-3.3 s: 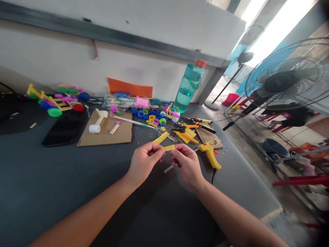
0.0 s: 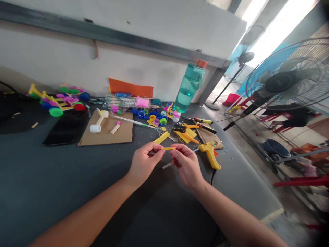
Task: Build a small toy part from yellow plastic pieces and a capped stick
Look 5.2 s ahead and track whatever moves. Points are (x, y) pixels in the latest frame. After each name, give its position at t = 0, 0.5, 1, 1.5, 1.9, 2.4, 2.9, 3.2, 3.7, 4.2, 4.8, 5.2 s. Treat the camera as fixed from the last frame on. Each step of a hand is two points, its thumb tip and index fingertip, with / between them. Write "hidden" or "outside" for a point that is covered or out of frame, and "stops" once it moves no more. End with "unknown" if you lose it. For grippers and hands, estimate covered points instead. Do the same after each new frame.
right hand: (172, 150)/(172, 147) (172, 150)/(172, 152) (170, 152)/(171, 153) (171, 151)/(170, 153) (169, 153)/(171, 157) (170, 152)/(172, 156) (168, 153)/(172, 157) (169, 154)/(172, 157) (171, 152)/(174, 156) (168, 153)/(172, 158) (167, 153)/(169, 156) (167, 153)/(169, 156)

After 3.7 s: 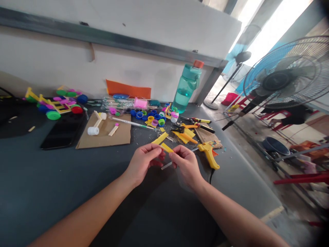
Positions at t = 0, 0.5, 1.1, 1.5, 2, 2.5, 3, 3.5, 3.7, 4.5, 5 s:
short yellow plastic strip: (167, 148) (165, 148) (164, 149) (165, 149) (167, 150) (163, 148) (163, 148) (157, 144) (155, 144) (154, 143) (157, 145)
yellow hot glue gun: (208, 152) (208, 152) (208, 152) (208, 152) (208, 152) (208, 152) (208, 152) (207, 149) (208, 149) (179, 158) (179, 157)
left hand: (163, 149)/(163, 150) (166, 151)/(166, 153) (165, 151)/(164, 154) (166, 152)/(164, 153) (167, 154)/(163, 155) (166, 152)/(163, 154) (165, 151)/(163, 154) (158, 146)/(156, 148) stops
right hand: (169, 153)/(172, 157) (166, 154)/(170, 159) (165, 154)/(168, 157) (165, 154)/(168, 157) (166, 156)/(169, 158) (165, 155)/(167, 157) (173, 147)/(172, 152) (203, 153)/(215, 150) (207, 155)/(213, 155) (179, 164)/(170, 166) (179, 162)/(171, 166)

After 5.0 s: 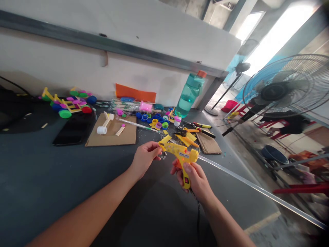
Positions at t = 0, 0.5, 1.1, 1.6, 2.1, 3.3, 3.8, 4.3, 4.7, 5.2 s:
short yellow plastic strip: (162, 146) (162, 146) (162, 146) (162, 145) (159, 143) (151, 137) (151, 137) (154, 139) (151, 137) (151, 137)
yellow hot glue gun: (184, 157) (183, 157) (183, 157) (183, 157) (183, 157) hidden (209, 149) stops
small wooden stick piece: (173, 142) (173, 142) (173, 142) (173, 142) (173, 142) (173, 142) (173, 142) (168, 138) (164, 135) (159, 140)
left hand: (163, 148)/(162, 150) (164, 148)/(162, 150) (164, 148)/(162, 149) (163, 147)/(161, 149) (161, 145)/(159, 147) (151, 139)/(150, 140) (152, 139)/(151, 141) (157, 141)/(153, 143) (153, 138)/(149, 141) (154, 139)/(149, 142)
right hand: (183, 161)/(175, 166) (182, 160)/(174, 167) (181, 161)/(173, 174) stops

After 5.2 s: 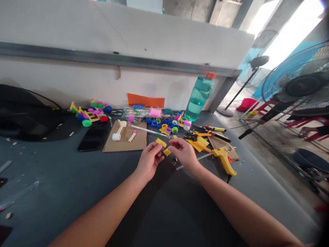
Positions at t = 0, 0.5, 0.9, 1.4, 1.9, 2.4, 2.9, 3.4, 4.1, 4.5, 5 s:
short yellow plastic strip: (161, 143) (164, 144) stops
left hand: (164, 145)/(160, 147) (167, 147)/(164, 149) (165, 145)/(163, 146) (165, 146)/(162, 146) (162, 144)/(160, 141) (163, 145)/(163, 152) (163, 147)/(163, 152) (168, 149)/(166, 149) (166, 148)/(165, 152) (164, 145)/(167, 150) (164, 145)/(161, 145)
right hand: (169, 146)/(169, 143) (168, 149)/(168, 150) (169, 149)/(170, 151) (170, 148)/(172, 150) (171, 147)/(174, 150) (171, 148)/(173, 150) stops

